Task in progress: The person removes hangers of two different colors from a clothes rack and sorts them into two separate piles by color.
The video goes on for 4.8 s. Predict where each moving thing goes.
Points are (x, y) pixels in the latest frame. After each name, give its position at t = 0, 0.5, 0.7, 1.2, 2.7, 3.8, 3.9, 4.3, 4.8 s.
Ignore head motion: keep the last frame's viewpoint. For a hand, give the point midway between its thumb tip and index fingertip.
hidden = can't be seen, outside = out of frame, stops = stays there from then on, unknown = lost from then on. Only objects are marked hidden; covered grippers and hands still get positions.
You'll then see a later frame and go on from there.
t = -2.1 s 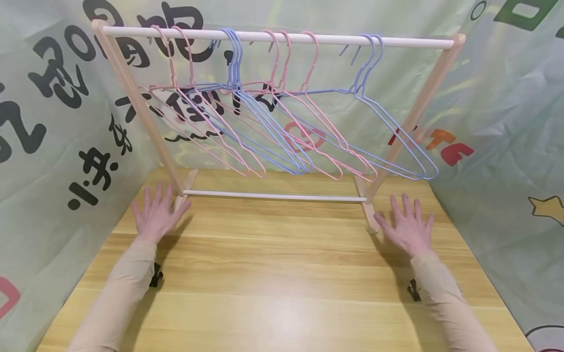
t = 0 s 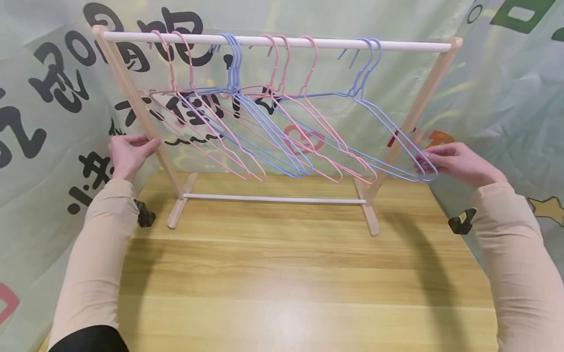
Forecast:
blue wire hanger: (371, 120) (371, 120) (371, 121) (371, 120) (379, 105) (394, 118) (396, 123) (407, 149) (433, 172)
right hand: (424, 159) (421, 146) (419, 147) (417, 148) (428, 142) (436, 168) (438, 175) (445, 199) (463, 222)

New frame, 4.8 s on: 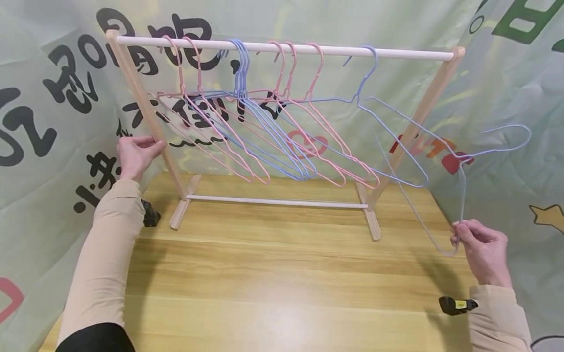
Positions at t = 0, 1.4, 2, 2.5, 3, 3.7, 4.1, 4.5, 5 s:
blue wire hanger: (435, 177) (461, 186) (428, 203) (420, 221) (418, 232) (415, 240) stops
right hand: (465, 227) (466, 247) (449, 249) (447, 262) (444, 268) (439, 224) (419, 162) (410, 165) (412, 165)

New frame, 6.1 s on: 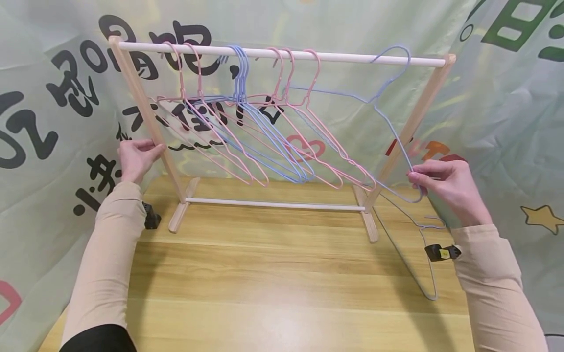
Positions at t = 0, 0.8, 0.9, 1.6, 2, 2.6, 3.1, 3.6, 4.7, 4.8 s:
blue wire hanger: (368, 128) (390, 155) (393, 158) (424, 179) (435, 180) (458, 179) (436, 194) (422, 214) (410, 231) (410, 236)
right hand: (415, 177) (429, 212) (430, 215) (441, 238) (442, 241) (443, 242) (444, 248) (441, 264) (439, 273) (438, 273)

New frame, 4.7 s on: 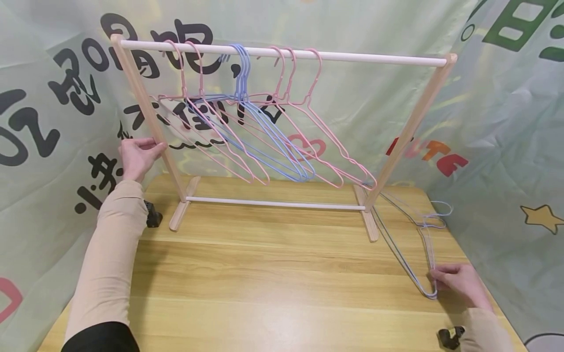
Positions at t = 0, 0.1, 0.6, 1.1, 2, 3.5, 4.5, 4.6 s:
pink wire hanger: (311, 131) (311, 131) (311, 131) (311, 131) (309, 132) (328, 126) (332, 168) (330, 173)
right hand: (439, 273) (438, 273) (422, 237) (376, 179) (351, 165) (373, 165) (378, 205) (376, 209)

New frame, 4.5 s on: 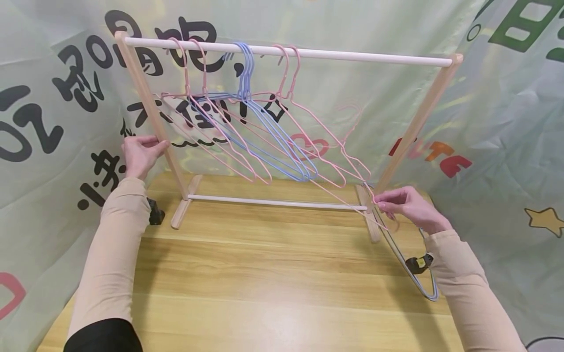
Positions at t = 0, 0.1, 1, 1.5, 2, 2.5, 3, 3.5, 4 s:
pink wire hanger: (335, 168) (332, 173) (291, 229) (273, 241) (256, 249) (244, 254) (239, 253) stops
right hand: (381, 206) (379, 209) (338, 250) (323, 258) (306, 264) (294, 267) (289, 265) (298, 254) (330, 201)

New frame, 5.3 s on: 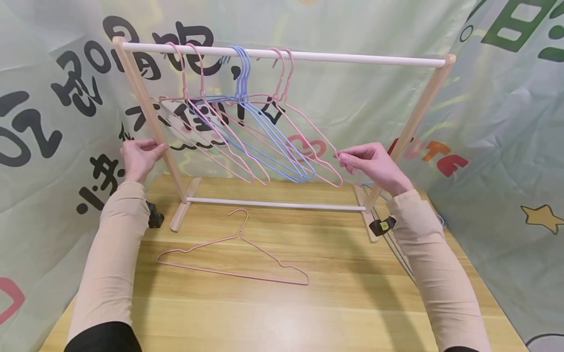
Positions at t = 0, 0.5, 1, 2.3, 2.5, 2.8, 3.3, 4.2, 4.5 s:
pink wire hanger: (293, 129) (295, 127) (297, 122) (300, 116) (302, 118) (308, 125) (315, 145) (310, 180) (303, 199)
right hand: (343, 157) (344, 156) (345, 155) (348, 158) (350, 159) (356, 165) (363, 183) (359, 211) (352, 222)

